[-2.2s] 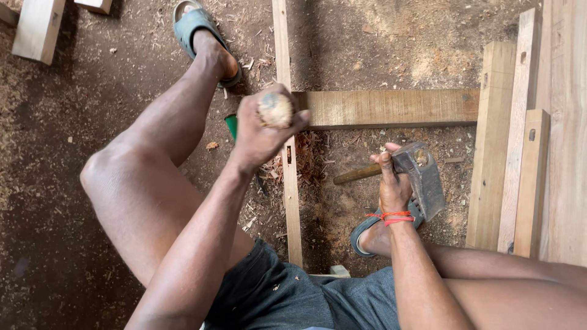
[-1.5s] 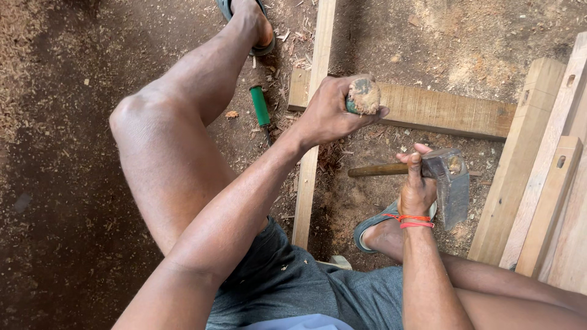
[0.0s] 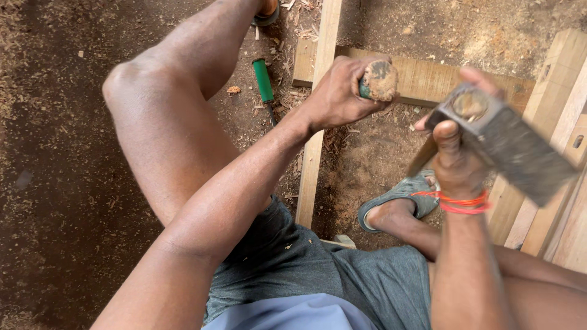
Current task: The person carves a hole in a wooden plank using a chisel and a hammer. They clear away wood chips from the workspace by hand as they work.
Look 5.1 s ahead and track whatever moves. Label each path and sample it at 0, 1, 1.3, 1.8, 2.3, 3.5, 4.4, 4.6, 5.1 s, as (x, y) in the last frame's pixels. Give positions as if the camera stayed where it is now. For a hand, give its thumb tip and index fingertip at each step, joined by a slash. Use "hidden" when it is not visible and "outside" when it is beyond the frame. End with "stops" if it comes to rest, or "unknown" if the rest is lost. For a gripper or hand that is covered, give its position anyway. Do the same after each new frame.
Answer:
wide chisel with dark green handle: (369, 88) hidden hidden hidden (374, 72) (370, 80) (339, 88) (346, 60) (330, 92)
steel adze hammer with wooden handle: (482, 133) (433, 110) (410, 117) (368, 121) (420, 152) (518, 113) (446, 137) (422, 154) (440, 153)
left hand: (393, 102)/(387, 86) (367, 105)/(375, 76) (368, 117)/(365, 96) (353, 122)/(355, 105) (399, 86)/(386, 81) (386, 91)/(384, 85) (363, 101)/(351, 97) (372, 70)/(367, 49) (348, 71)/(335, 75)
right hand: (441, 129)/(463, 77) (352, 100)/(357, 90) (333, 107)/(357, 76) (319, 127)/(341, 100) (385, 141)/(400, 113) (426, 114)/(460, 55) (398, 135)/(426, 88) (392, 142)/(405, 119) (410, 138)/(422, 119)

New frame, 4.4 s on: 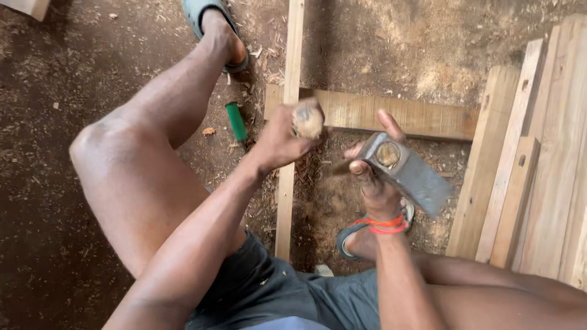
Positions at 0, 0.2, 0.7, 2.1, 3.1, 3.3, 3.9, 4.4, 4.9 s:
wide chisel with dark green handle: (305, 126) (303, 108) (293, 134) (299, 135) hidden hidden hidden (292, 131) (290, 129)
steel adze hammer with wooden handle: (396, 170) (384, 180) (401, 178) (399, 181) (358, 145) (354, 139) (358, 155) (392, 175) (394, 179)
left hand: (327, 136)/(316, 133) (327, 115)/(321, 98) (308, 115)/(296, 119) (317, 117)/(310, 121) (307, 125)/(307, 104) (307, 124)/(307, 105) (298, 113)/(305, 113) (312, 116)/(304, 119) (310, 115)/(304, 116)
right hand: (354, 171)/(376, 127) (355, 173)/(367, 149) (372, 166)/(383, 147) (368, 169)/(376, 147) (300, 150)/(310, 120) (303, 161)/(322, 112) (306, 146)/(324, 122) (357, 162)/(368, 139) (360, 165)/(372, 146)

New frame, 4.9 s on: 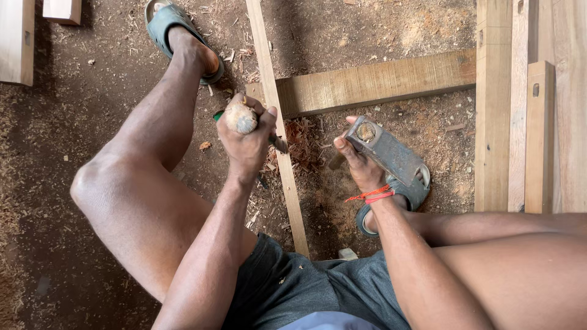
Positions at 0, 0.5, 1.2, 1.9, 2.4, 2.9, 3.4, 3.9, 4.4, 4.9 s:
wide chisel with dark green handle: (255, 128) hidden hidden (251, 132) (255, 132) hidden hidden hidden (249, 145) (250, 143)
steel adze hammer with wooden handle: (379, 150) (342, 128) (300, 148) (365, 154) (342, 133) (319, 68) (301, 133) (343, 123) (355, 159) (369, 163)
left hand: (271, 109)/(265, 112) (274, 128)/(272, 117) (290, 123)/(283, 123) (267, 110)/(258, 123) (277, 114)/(267, 124) (294, 109)/(290, 114) (294, 136)/(273, 110) (288, 137)/(288, 128) (277, 137)/(266, 139) (272, 131)/(262, 133)
right hand: (339, 145)/(350, 122) (234, 169)/(236, 114) (249, 182)/(263, 144) (325, 154)/(333, 131) (291, 154)/(296, 100) (237, 145)/(234, 113) (237, 164)/(260, 111) (247, 146)/(264, 90) (307, 169)/(321, 118) (328, 163)/(336, 136)

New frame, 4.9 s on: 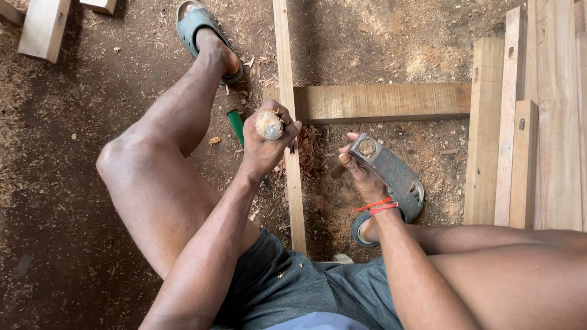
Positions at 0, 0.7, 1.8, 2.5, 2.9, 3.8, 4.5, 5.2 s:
wide chisel with dark green handle: (275, 131) hidden (294, 94) (315, 108) (316, 108) hidden hidden (323, 104)
steel adze hammer with wooden handle: (378, 163) (334, 133) (385, 160) (384, 156) (383, 158) (371, 103) (325, 143) (391, 164)
left hand: (297, 123)/(288, 124) (298, 123)/(299, 106) (314, 91)/(303, 75) (343, 109)/(330, 105) (343, 111)/(329, 106) (322, 118)/(328, 105) (311, 144)/(311, 124) (346, 108)/(336, 106)
right hand: (342, 159)/(348, 138) (271, 141)/(291, 115) (351, 150)/(363, 127) (350, 150)/(360, 128) (349, 151)/(359, 129) (300, 122)/(312, 92) (286, 159)/(303, 124) (357, 155)/(368, 133)

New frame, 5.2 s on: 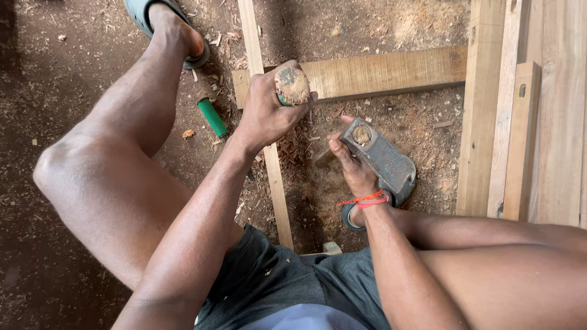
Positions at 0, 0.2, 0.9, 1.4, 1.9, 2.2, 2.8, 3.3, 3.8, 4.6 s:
wide chisel with dark green handle: (288, 93) (289, 96) (277, 102) (270, 106) (277, 101) (274, 104) (267, 109) (269, 119) (262, 118) (196, 156)
steel adze hammer with wooden handle: (371, 152) (368, 152) (338, 121) (350, 130) (384, 120) (325, 84) (341, 114) (333, 136) (345, 134) (370, 122)
left hand: (314, 96)/(302, 94) (314, 99)/(302, 97) (297, 118)/(298, 99) (295, 122)/(290, 107) (299, 107)/(296, 99) (294, 107)/(299, 94) (297, 123)/(293, 102) (295, 134)/(289, 119) (290, 121)/(279, 113) (229, 129)/(213, 126)
right hand: (332, 145)/(345, 119) (330, 145)/(342, 119) (258, 129)/(281, 89) (277, 146)/(295, 81) (292, 127)/(326, 49) (244, 109)/(270, 79) (264, 132)/(289, 74) (261, 142)/(271, 99) (296, 144)/(314, 95) (347, 115)/(352, 99)

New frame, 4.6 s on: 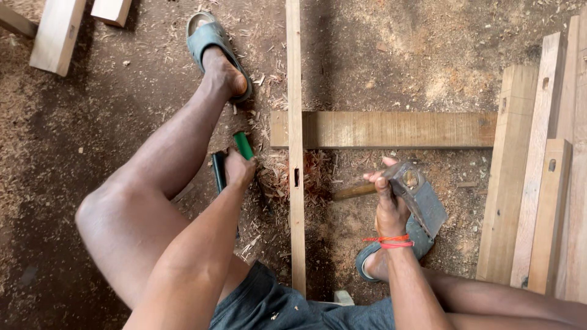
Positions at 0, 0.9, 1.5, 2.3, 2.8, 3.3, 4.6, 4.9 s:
narrow chisel with bright green handle: (248, 156) (253, 153) (270, 166) (273, 168) (272, 167) (280, 164) hidden hidden
steel adze hammer with wooden handle: (404, 191) (412, 208) (408, 218) (408, 217) (408, 218) (398, 221) (329, 196) (321, 194)
left hand: (252, 158)/(237, 153) (268, 128)/(259, 128) (285, 131)/(279, 138) (297, 145)/(288, 154) (297, 142)/(288, 152) (305, 145)/(294, 155) (315, 181)/(310, 173) (316, 183)/(317, 167)
right hand: (380, 182)/(386, 160) (378, 197)/(387, 171) (376, 208)/(384, 178) (377, 208)/(385, 179) (376, 209)/(384, 180) (368, 210)/(376, 177) (264, 217)/(286, 184) (269, 204)/(290, 171)

